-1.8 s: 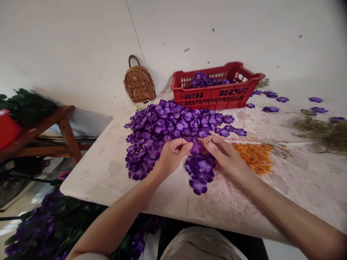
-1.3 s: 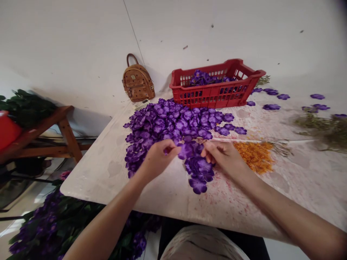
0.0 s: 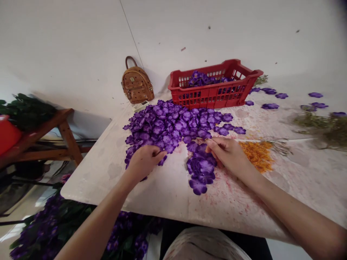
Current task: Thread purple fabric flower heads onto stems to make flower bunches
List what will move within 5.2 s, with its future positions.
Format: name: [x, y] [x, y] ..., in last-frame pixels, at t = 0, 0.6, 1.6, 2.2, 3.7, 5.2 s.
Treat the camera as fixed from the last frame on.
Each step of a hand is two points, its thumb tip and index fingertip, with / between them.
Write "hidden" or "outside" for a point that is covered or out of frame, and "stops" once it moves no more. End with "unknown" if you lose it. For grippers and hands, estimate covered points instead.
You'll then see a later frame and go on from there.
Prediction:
purple fabric flower head: hidden hidden [153, 150] [201, 146] [201, 143] [202, 152]
left hand: [166, 153]/[156, 162] [191, 141]/[193, 143] [157, 150]/[154, 148] [200, 143]/[198, 147] [200, 142]/[199, 142] [145, 145]/[146, 145]
right hand: [205, 140]/[208, 155] [208, 142]/[208, 147] [209, 149]/[211, 147] [203, 146]/[206, 147] [203, 143]/[205, 150] [208, 149]/[209, 148]

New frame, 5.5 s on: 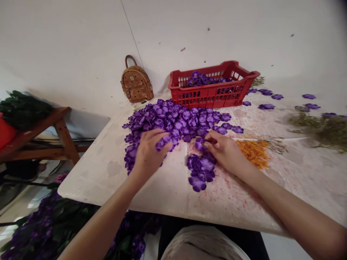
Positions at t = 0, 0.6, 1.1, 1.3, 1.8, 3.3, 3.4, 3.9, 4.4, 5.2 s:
purple fabric flower head: [163, 143] [199, 144] [201, 145] [200, 145] [200, 146] [204, 143] [204, 144] [211, 141] [212, 143] [213, 144]
left hand: [170, 143]/[170, 135] [198, 138]/[193, 147] [200, 143]/[202, 141] [200, 142]/[200, 144] [200, 138]/[196, 151] [204, 141]/[201, 143] [204, 141]/[201, 144] [207, 144]/[205, 143] [207, 145]/[204, 147] [207, 145]/[203, 146]

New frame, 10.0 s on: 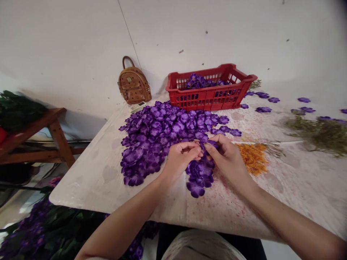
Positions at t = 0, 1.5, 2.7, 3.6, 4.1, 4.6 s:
thin green stem sprig: [205, 145] [205, 144] [208, 144] [205, 157] [208, 146] [208, 145]
purple fabric flower head: [209, 146] [200, 142] [186, 142] hidden hidden hidden
purple fabric flower head: hidden hidden hidden [147, 147] [203, 152] [202, 150]
left hand: [204, 148]/[201, 149] [198, 145]/[193, 148] [180, 143]/[178, 145] [152, 148]/[150, 136] [201, 149]/[199, 155] [201, 144]/[199, 147]
right hand: [204, 144]/[207, 148] [205, 146]/[206, 144] [203, 143]/[205, 146] [204, 163]/[203, 163] [209, 147]/[205, 146] [206, 146]/[210, 151]

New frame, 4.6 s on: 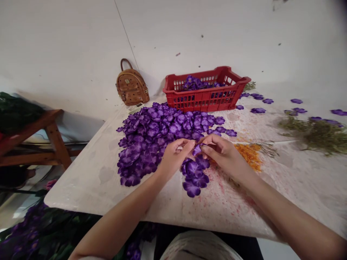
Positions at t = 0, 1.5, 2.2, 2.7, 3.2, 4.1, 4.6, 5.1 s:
left hand: [197, 144]/[195, 147] [196, 146]/[194, 147] [197, 145]/[198, 149] [200, 151]/[199, 151] [197, 148]/[198, 152] [199, 149]/[198, 153] [200, 150]/[197, 152] [195, 146]/[193, 149]

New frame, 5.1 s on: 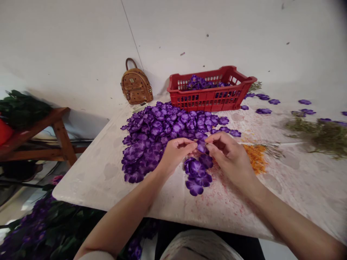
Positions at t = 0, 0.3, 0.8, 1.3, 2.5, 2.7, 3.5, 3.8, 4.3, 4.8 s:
thin green stem sprig: [207, 144] [201, 145] [201, 146] [200, 147] [201, 146] [200, 146] [209, 142] [208, 143] [206, 145] [207, 154]
purple fabric flower head: [202, 147] [205, 158] [205, 159] [204, 160] [205, 160] [204, 160] [202, 146] [201, 148] [205, 158] hidden
left hand: [198, 145]/[196, 148] [200, 146]/[199, 148] [201, 146]/[199, 149] [201, 147]/[199, 149] [201, 146]/[199, 150] [200, 146]/[199, 150] [189, 140]/[186, 144] [185, 138]/[180, 142] [195, 155]/[194, 156] [151, 151]/[149, 148]
right hand: [208, 144]/[206, 144] [203, 147]/[201, 148] [203, 147]/[202, 149] [203, 147]/[200, 149] [202, 148]/[202, 150] [203, 148]/[201, 150] [208, 140]/[210, 146] [205, 141]/[208, 146] [203, 144]/[205, 149] [206, 157]/[209, 158]

